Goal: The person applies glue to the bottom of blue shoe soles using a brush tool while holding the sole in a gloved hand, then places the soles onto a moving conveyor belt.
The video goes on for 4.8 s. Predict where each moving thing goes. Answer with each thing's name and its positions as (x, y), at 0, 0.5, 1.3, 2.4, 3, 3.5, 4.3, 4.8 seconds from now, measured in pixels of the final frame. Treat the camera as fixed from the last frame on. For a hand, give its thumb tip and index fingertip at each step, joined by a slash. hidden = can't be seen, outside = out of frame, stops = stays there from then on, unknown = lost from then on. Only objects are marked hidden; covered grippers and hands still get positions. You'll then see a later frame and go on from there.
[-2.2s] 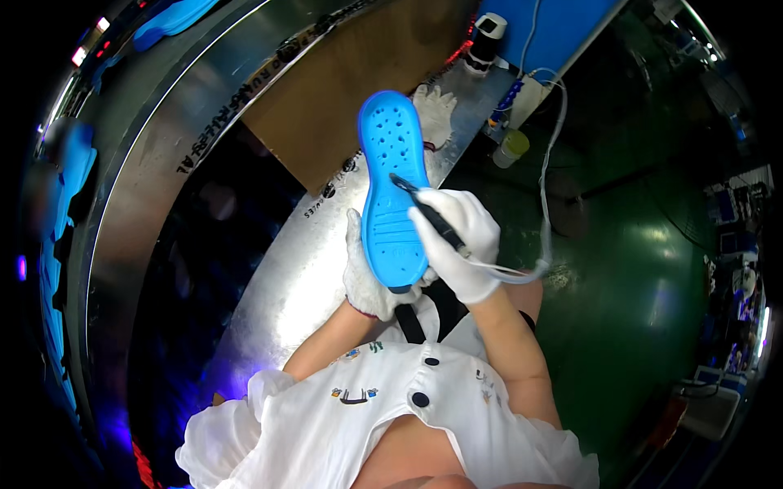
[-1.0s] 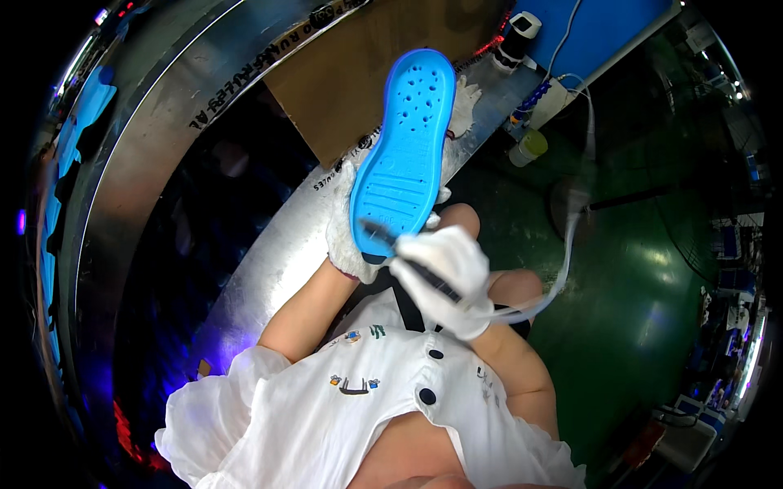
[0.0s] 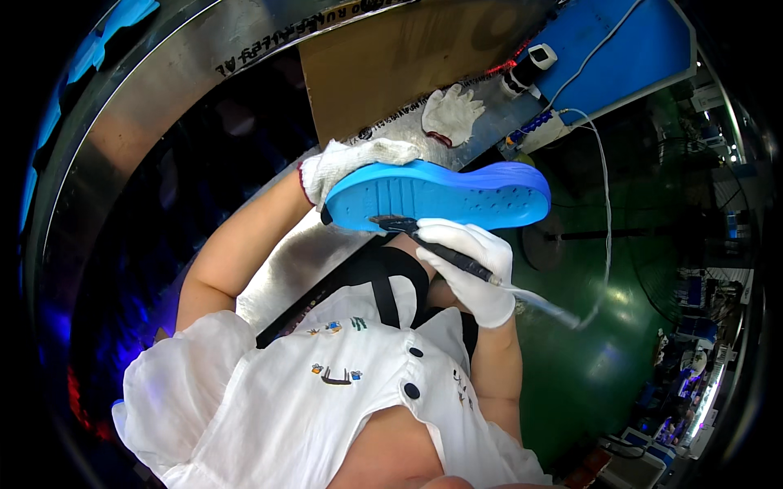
black glue brush with tube: (440, 249) (456, 254) (449, 224) (461, 246) (461, 204) (441, 207) (435, 222) (448, 227)
blue shoe sole: (437, 198) (429, 191) (431, 161) outside stops
blue shoe sole: hidden hidden hidden hidden (354, 195) (370, 175) (417, 177) (411, 169)
left hand: (411, 148)/(418, 172) (407, 142)/(427, 166) (380, 142)/(432, 147) (159, 31)/(145, 34) (344, 257)/(338, 248) (332, 176)/(383, 192) (358, 193)/(413, 192) (395, 220)/(411, 196)
right hand: (423, 256)/(426, 236) (443, 258)/(445, 238) (434, 223)/(439, 207) (442, 245)/(454, 226) (456, 206)/(463, 195) (439, 205)/(443, 199) (421, 216)/(431, 205) (422, 225)/(430, 211)

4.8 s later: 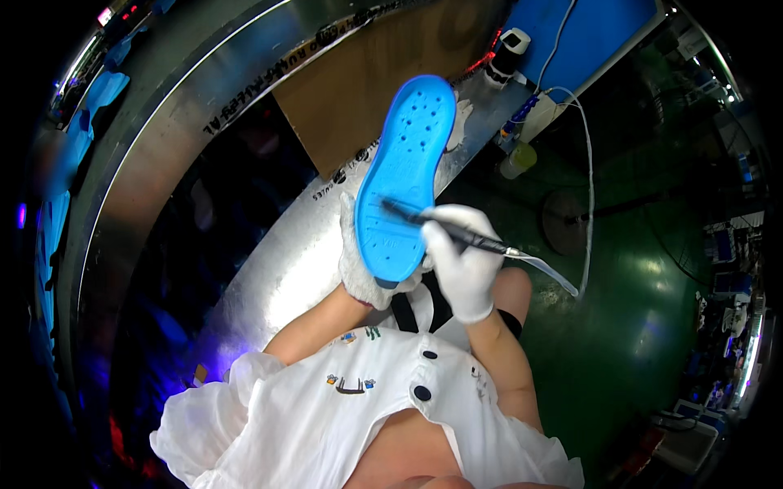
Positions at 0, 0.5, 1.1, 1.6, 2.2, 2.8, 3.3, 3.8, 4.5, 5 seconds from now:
black glue brush with tube: (447, 229) (417, 253) (402, 254) (407, 259) (416, 240) (432, 246) (462, 254) (453, 229) (476, 213) (472, 213)
blue shoe sole: (403, 180) (397, 174) (411, 176) (426, 196) (423, 199) (413, 183) (387, 160) (200, 1) stops
blue shoe sole: hidden hidden hidden hidden hidden hidden (112, 65) (112, 65) (321, 160) (374, 193)
left hand: (397, 231)/(414, 205) (338, 183)/(410, 185) (343, 155)/(417, 167) (354, 167)/(404, 168) (376, 149)/(393, 167) (373, 137)/(380, 156) (306, 113)/(365, 128) (190, 33)/(206, 20) (359, 273)/(360, 262) (331, 198)/(380, 207)
right hand: (421, 231)/(427, 216) (398, 256)/(405, 240) (391, 264)/(390, 247) (400, 266)/(393, 250) (405, 251)/(404, 231) (432, 255)/(417, 240) (438, 257)/(440, 237) (444, 237)/(444, 220) (467, 219)/(473, 201) (468, 214)/(472, 202)

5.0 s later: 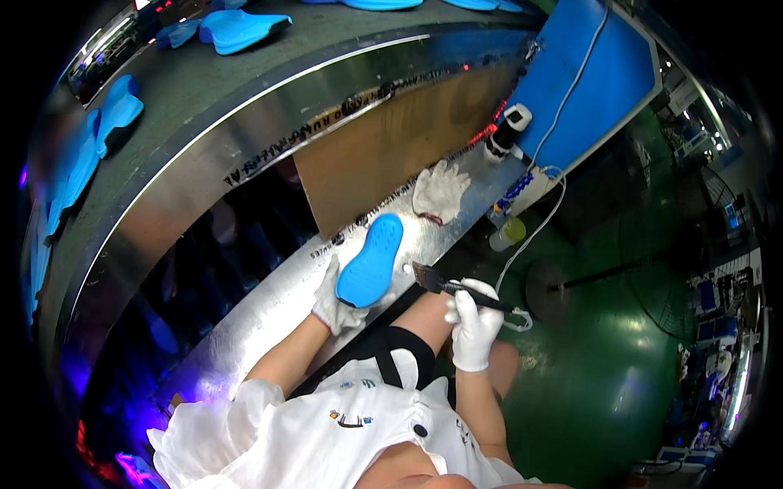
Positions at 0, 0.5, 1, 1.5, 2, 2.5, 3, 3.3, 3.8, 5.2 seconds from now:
black glue brush with tube: (462, 291) (403, 312) (403, 316) (414, 310) (420, 317) (404, 340) (423, 347) (438, 330) (432, 304) (466, 293)
blue shoe sole: (371, 260) (388, 252) (394, 257) (386, 243) (400, 245) (423, 281) (421, 279) (416, 269) (416, 239) (289, 8)
blue shoe sole: hidden hidden hidden hidden hidden hidden hidden hidden (132, 101) (356, 259)
left hand: (328, 258)/(374, 273) (351, 259)/(405, 263) (354, 267)/(404, 269) (368, 258)/(411, 264) (338, 227)/(397, 238) (380, 243)/(403, 259) (392, 235)/(402, 242) (385, 234)/(404, 238) (363, 222)/(411, 232) (362, 333)/(353, 331)
right hand: (458, 292)/(463, 281) (403, 307)/(406, 296) (396, 316)/(399, 304) (395, 322)/(401, 309) (396, 334)/(398, 322) (392, 346)/(392, 330) (416, 347)/(412, 331) (436, 340)/(426, 324) (414, 311)/(415, 301) (459, 293)/(465, 281)

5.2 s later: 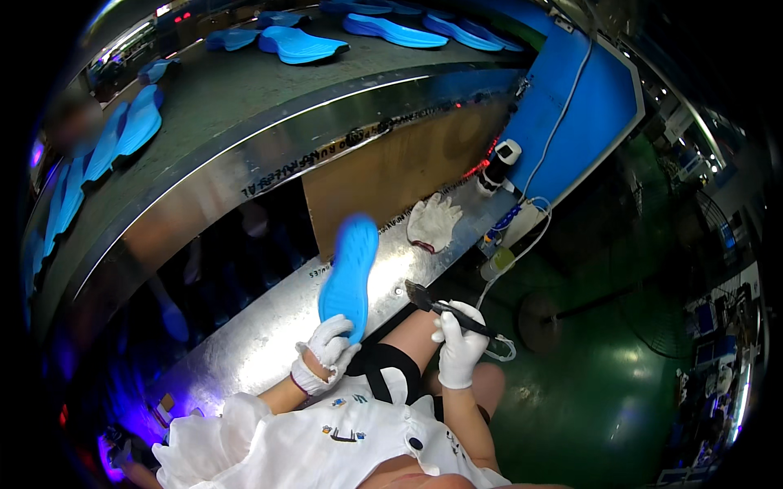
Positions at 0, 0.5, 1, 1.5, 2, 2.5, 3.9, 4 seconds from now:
black glue brush with tube: (450, 313) (436, 316) (418, 307) (409, 311) (385, 337) (376, 358) (408, 345) (404, 348)
blue shoe sole: (349, 279) (360, 282) (386, 284) (377, 280) (372, 270) (377, 263) (395, 291) (393, 289)
left hand: (352, 349)/(343, 346) (325, 281)/(373, 299) (329, 292)/(387, 294) (321, 293)/(387, 302) (318, 281)/(383, 284) (318, 267)/(392, 276) (374, 252)/(384, 262) (371, 251)/(380, 262)
right hand: (444, 313)/(450, 302) (432, 315)/(435, 307) (395, 308)/(402, 296) (390, 316)/(395, 303) (372, 333)/(378, 321) (370, 349)/(374, 336) (400, 346)/(398, 333) (400, 353)/(398, 340)

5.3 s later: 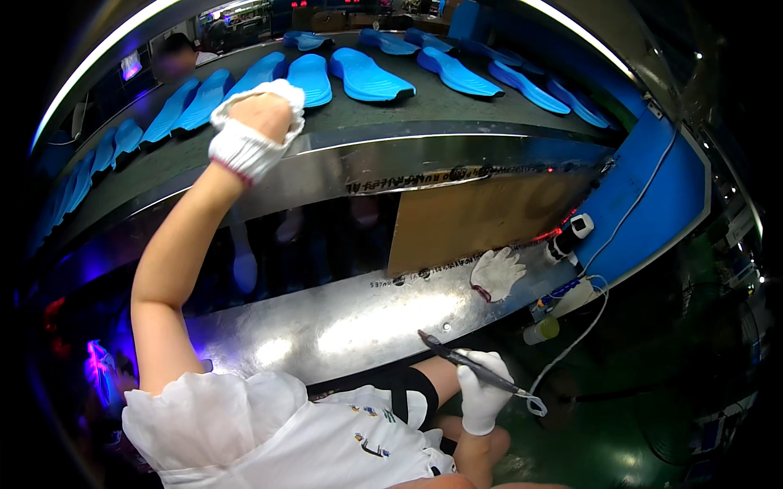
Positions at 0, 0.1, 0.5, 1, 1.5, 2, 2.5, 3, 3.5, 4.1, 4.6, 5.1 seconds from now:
black glue brush with tube: (471, 364) (465, 363) (488, 353) (474, 355) (464, 345) (429, 364) (414, 373) (409, 374) (440, 369) (454, 378) (434, 353) (472, 356)
blue shoe sole: (310, 79) (310, 79) (406, 307) (418, 308) (435, 305) (432, 307) (436, 299) (456, 327) (458, 330) (450, 317) (446, 302) (295, 29)
left hand: (280, 114)/(271, 111) (266, 125)/(256, 120) (387, 366)/(382, 357) (393, 296)/(428, 318) (408, 294)/(446, 311) (404, 288)/(454, 316) (402, 275)/(457, 302) (436, 283)/(455, 307) (459, 296)/(464, 303) (449, 293)/(461, 294) (423, 273)/(460, 291) (308, 61)/(310, 50)
right hand: (455, 365)/(463, 353) (456, 364)/(463, 352) (488, 354)/(493, 344) (475, 352)/(475, 347) (438, 344)/(447, 333) (421, 358)/(429, 347) (409, 368)/(418, 355) (407, 372)/(410, 358) (436, 374)/(436, 360) (462, 388)/(451, 366) (426, 353)/(431, 342) (460, 359)/(470, 346)

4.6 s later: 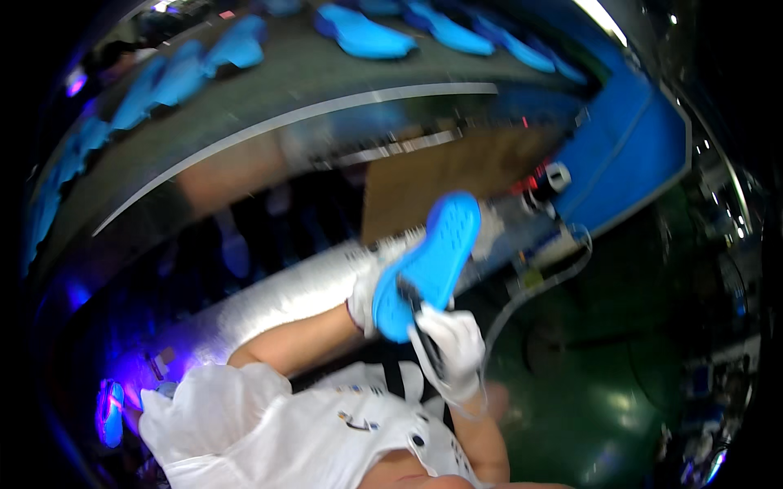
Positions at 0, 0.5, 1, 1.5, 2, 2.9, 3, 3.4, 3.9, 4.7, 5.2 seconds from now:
black glue brush with tube: (422, 328) (463, 324) (467, 324) (477, 314) (459, 320) (415, 334) (444, 318) (419, 340) (430, 326) (423, 343) (441, 345)
blue shoe sole: (426, 265) (234, 3) (224, 26) (224, 26) (224, 26) hidden hidden hidden hidden hidden hidden
blue shoe sole: (239, 44) (239, 44) (254, 51) (379, 290) (396, 269) (429, 276) (427, 274) (428, 264) (438, 266) (437, 303) (427, 293)
left hand: (398, 241)/(440, 254) (245, 30)/(247, 19) (273, 101)/(255, 96) (373, 339)/(362, 331) (361, 270)/(403, 278) (375, 287)/(423, 293) (384, 289)/(420, 293) (379, 258)/(434, 272) (376, 233)/(438, 256) (419, 270)/(430, 270) (431, 245)/(437, 261)
right hand: (414, 329)/(418, 317) (450, 329)/(459, 314) (454, 321)/(463, 309) (476, 319)/(483, 310) (456, 319)/(460, 313) (406, 331)/(410, 316) (427, 317)/(435, 306) (409, 335)/(417, 326) (421, 329)/(429, 319) (417, 351)/(419, 337) (436, 348)/(435, 334)

